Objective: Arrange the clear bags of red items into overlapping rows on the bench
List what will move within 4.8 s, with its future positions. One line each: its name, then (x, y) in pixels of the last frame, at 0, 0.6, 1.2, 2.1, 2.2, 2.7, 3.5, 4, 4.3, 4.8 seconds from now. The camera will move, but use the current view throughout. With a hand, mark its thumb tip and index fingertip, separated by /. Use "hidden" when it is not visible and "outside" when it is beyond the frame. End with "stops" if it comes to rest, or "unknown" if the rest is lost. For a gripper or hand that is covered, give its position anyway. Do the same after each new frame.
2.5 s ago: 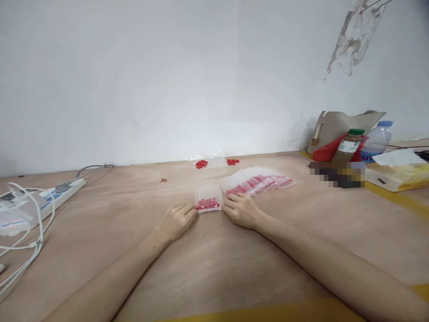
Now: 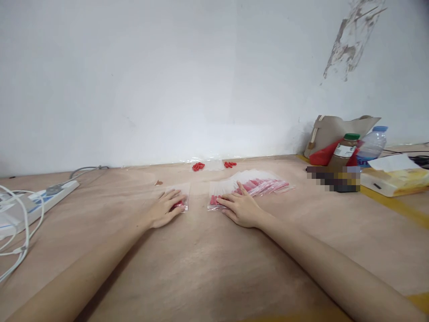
clear bag of red items: (176, 199) (173, 199) (173, 199) (173, 199) (173, 199) (173, 199) (173, 199) (173, 199) (161, 194) (153, 201)
clear bag of red items: (220, 196) (219, 195) (216, 197) (215, 197) (214, 197) (214, 197) (211, 198) (190, 194) (177, 197) (173, 198)
clear bag of red items: hidden hidden hidden hidden hidden hidden (238, 184) (240, 188) (229, 193) (218, 197)
left hand: (184, 206)/(188, 197) (212, 207)/(213, 208) (206, 208)/(208, 207) (208, 208)/(207, 209) (209, 208)/(209, 210) (207, 208)/(209, 209) (203, 205)/(215, 196) (189, 203)/(196, 198) (175, 209)/(183, 200) (215, 211)/(217, 206)
right hand: (224, 210)/(217, 201) (227, 209)/(223, 203) (228, 204)/(227, 204) (219, 205)/(217, 205) (215, 205)/(214, 207) (219, 204)/(221, 207) (222, 212)/(225, 206) (253, 197)/(237, 191) (241, 201)/(227, 197) (236, 203)/(227, 200)

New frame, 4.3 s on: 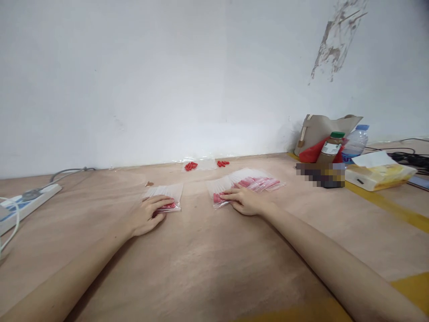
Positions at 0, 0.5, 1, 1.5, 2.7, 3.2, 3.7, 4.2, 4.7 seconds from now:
clear bag of red items: (150, 197) (142, 204) stops
clear bag of red items: (221, 193) (210, 197) (212, 195) stops
left hand: (166, 211)/(174, 201) (207, 211)/(210, 206) (202, 207)/(207, 203) (200, 206)/(203, 205) (215, 205)/(216, 205) (208, 204)/(211, 203) (204, 204)/(209, 202) (208, 204)/(208, 204) (205, 203)/(200, 208)
right hand: (234, 200)/(219, 197) (228, 203)/(219, 200) (227, 201)/(225, 203) (223, 200)/(222, 202) (220, 203)/(220, 204) (224, 200)/(220, 202) (220, 202)/(218, 200) (216, 201)/(216, 204) (228, 196)/(229, 199)

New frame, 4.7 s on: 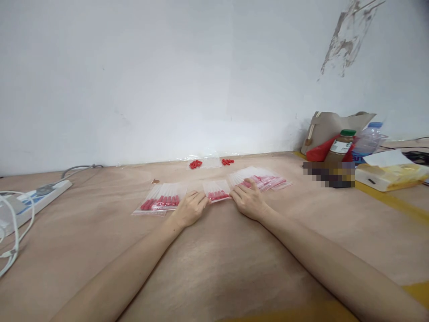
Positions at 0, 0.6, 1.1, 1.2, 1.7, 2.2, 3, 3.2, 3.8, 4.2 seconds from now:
clear bag of red items: (149, 200) (149, 200) (141, 199) (138, 200) (134, 203) stops
clear bag of red items: (169, 197) (169, 197) (159, 192) (156, 192) (151, 200) stops
clear bag of red items: (217, 191) (209, 190) (181, 195) (178, 196) (172, 195) stops
clear bag of red items: hidden (238, 179) (237, 185) (233, 189) (221, 195) stops
left hand: (211, 201)/(205, 206) (196, 195)/(209, 190) (173, 205)/(183, 197) (169, 208)/(179, 199) (217, 214)/(223, 201) (213, 209)/(216, 205) (208, 205)/(210, 206) (210, 205)/(211, 206) (209, 207)/(209, 210) (208, 207)/(207, 209)
right hand: (233, 195)/(234, 198) (231, 198)/(235, 193) (241, 194)/(232, 191) (234, 198)/(225, 194) (230, 210)/(224, 196) (235, 202)/(231, 203) (236, 200)/(237, 202) (222, 203)/(219, 203) (229, 201)/(228, 203) (238, 197)/(239, 201)

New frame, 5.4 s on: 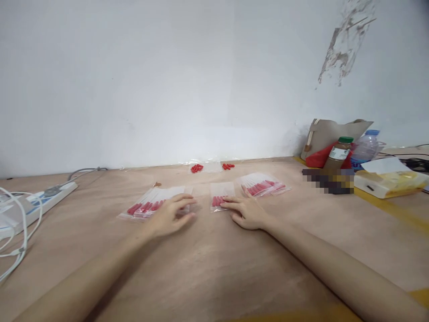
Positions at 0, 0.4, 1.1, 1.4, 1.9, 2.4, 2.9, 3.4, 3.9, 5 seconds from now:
clear bag of red items: (180, 199) (170, 201) (170, 201) (170, 201) (170, 201) (170, 201) (170, 201) (170, 201) hidden hidden
clear bag of red items: (223, 197) (217, 198) (218, 199) (218, 200) (215, 199) (216, 200) (219, 201) (213, 201) (176, 200) (172, 199)
clear bag of red items: hidden (252, 185) (252, 185) (252, 185) (252, 185) (252, 185) (252, 185) (252, 185) (242, 191) (222, 198)
left hand: (193, 213)/(197, 202) (212, 212)/(216, 207) (206, 211)/(209, 211) (209, 211)/(209, 213) (208, 211)/(207, 214) (207, 210)/(204, 214) (208, 215)/(209, 211) (204, 208)/(215, 199) (165, 205)/(173, 198) (219, 213)/(225, 204)
right hand: (234, 215)/(220, 205) (233, 208)/(227, 207) (233, 206)/(231, 206) (229, 208)/(226, 207) (215, 210)/(216, 214) (228, 207)/(229, 209) (234, 206)/(238, 209) (247, 199)/(246, 190) (242, 204)/(239, 194) (238, 203)/(235, 207)

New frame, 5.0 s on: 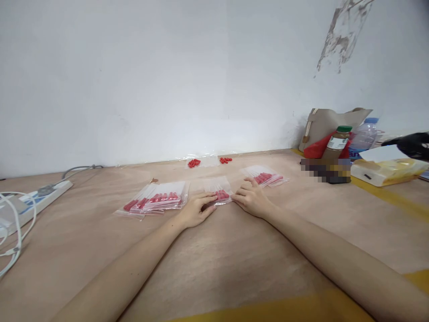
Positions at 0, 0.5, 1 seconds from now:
left hand: (216, 207)/(222, 197) (209, 204)/(213, 203) (210, 202)/(211, 205)

